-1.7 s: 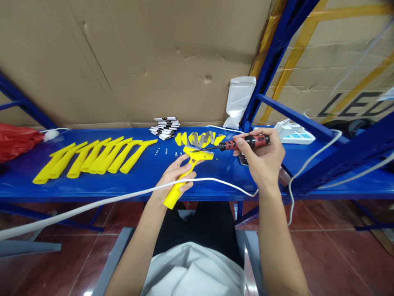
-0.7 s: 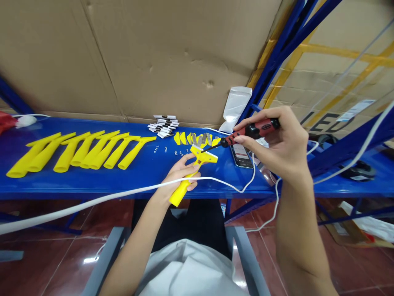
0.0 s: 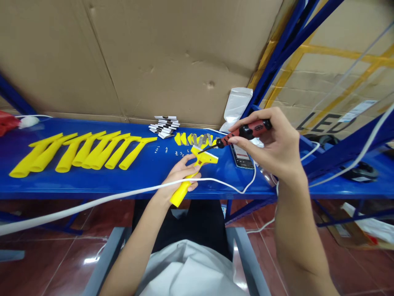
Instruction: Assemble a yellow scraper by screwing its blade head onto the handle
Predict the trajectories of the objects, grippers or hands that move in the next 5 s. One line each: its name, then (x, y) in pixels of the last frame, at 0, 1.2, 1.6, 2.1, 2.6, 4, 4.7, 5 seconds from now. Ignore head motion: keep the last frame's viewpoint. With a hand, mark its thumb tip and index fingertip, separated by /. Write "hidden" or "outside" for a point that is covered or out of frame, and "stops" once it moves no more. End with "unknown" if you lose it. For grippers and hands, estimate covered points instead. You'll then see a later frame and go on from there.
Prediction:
red and black screwdriver: (243, 133) (249, 151) (258, 153) (254, 152) (252, 152) (252, 154) (247, 153) (234, 142)
left hand: (204, 166)/(199, 156) (208, 167)/(199, 158) (214, 169)/(201, 160) (210, 168)/(198, 159) (210, 168)/(199, 159) (208, 168)/(198, 160) stops
right hand: (226, 144)/(242, 125) (235, 157)/(255, 140) (245, 157)/(265, 141) (239, 158)/(259, 138) (237, 154)/(260, 139) (235, 157)/(258, 142) (233, 154)/(253, 143) (224, 145)/(236, 128)

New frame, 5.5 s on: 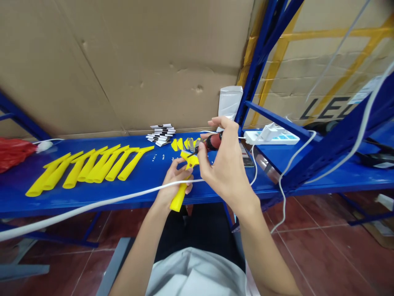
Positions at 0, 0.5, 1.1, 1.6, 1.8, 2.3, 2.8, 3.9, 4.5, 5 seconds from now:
red and black screwdriver: (208, 144) (227, 150) (236, 149) (236, 149) (234, 150) (246, 149) (243, 154) (241, 149) (216, 159) (217, 159)
left hand: (196, 167)/(187, 160) (198, 167)/(185, 161) (205, 173)/(192, 163) (203, 174)/(192, 164) (203, 173)/(192, 163) (187, 173)/(179, 158) (184, 176)/(178, 159) (195, 167)/(190, 159) stops
right hand: (203, 145)/(205, 120) (217, 155)/(231, 139) (221, 157)/(240, 143) (220, 158)/(243, 144) (216, 158)/(240, 144) (234, 153)/(244, 154) (234, 156)/(240, 157) (227, 151)/(236, 149) (213, 163)/(216, 155) (214, 163)/(214, 155)

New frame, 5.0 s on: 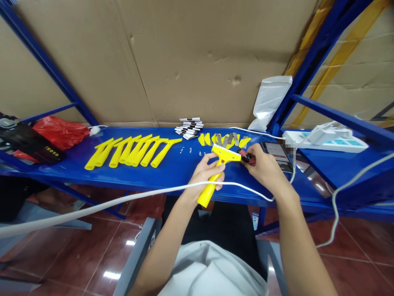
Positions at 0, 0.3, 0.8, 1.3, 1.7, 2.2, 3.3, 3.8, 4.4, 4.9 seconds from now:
red and black screwdriver: (248, 159) (249, 158) (284, 148) (251, 156) (251, 157) (253, 158) (311, 153) (376, 147) (380, 148) (323, 148)
right hand: (244, 162)/(246, 154) (245, 163)/(248, 156) (262, 148)/(285, 144) (240, 159)/(249, 153) stops

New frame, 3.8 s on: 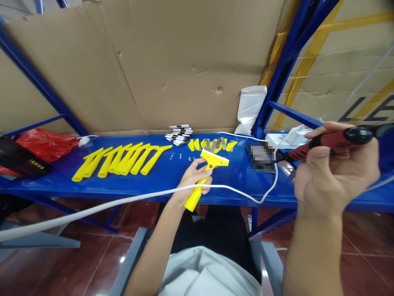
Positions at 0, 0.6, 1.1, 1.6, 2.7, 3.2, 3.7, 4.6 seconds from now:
red and black screwdriver: (317, 147) (319, 147) (279, 150) (272, 150) (267, 152) stops
right hand: (312, 148)/(326, 134) (299, 154)/(359, 137) (254, 165)/(307, 132) (247, 163)/(294, 135) (238, 171)/(280, 133) (239, 168)/(273, 134) stops

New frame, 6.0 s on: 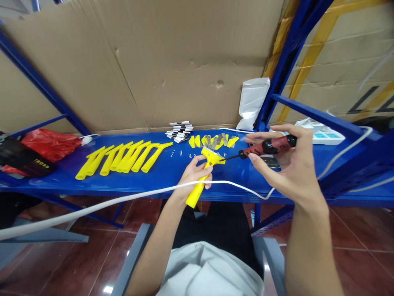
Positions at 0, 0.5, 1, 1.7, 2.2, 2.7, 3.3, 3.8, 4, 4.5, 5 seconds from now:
red and black screwdriver: (265, 147) (266, 147) (265, 148) (267, 149) (266, 149) (267, 150) (269, 155) (292, 144) (347, 143) (280, 159) (279, 158)
left hand: (216, 168)/(209, 159) (217, 167)/(209, 158) (217, 167)/(209, 158) (217, 167)/(209, 159) (217, 167)/(209, 158) (217, 167)/(208, 158) (216, 166)/(208, 158) (214, 166)/(209, 157) (211, 166)/(205, 155) (201, 172)/(198, 156) (205, 172)/(200, 156)
right hand: (246, 158)/(268, 132) (245, 161)/(271, 130) (247, 158)/(269, 129) (247, 160)/(271, 127) (247, 160)/(270, 129) (251, 159)/(270, 131) (255, 161)/(270, 137) (269, 146)/(303, 139) (305, 135)/(333, 137) (271, 168)/(276, 163) (271, 167)/(276, 162)

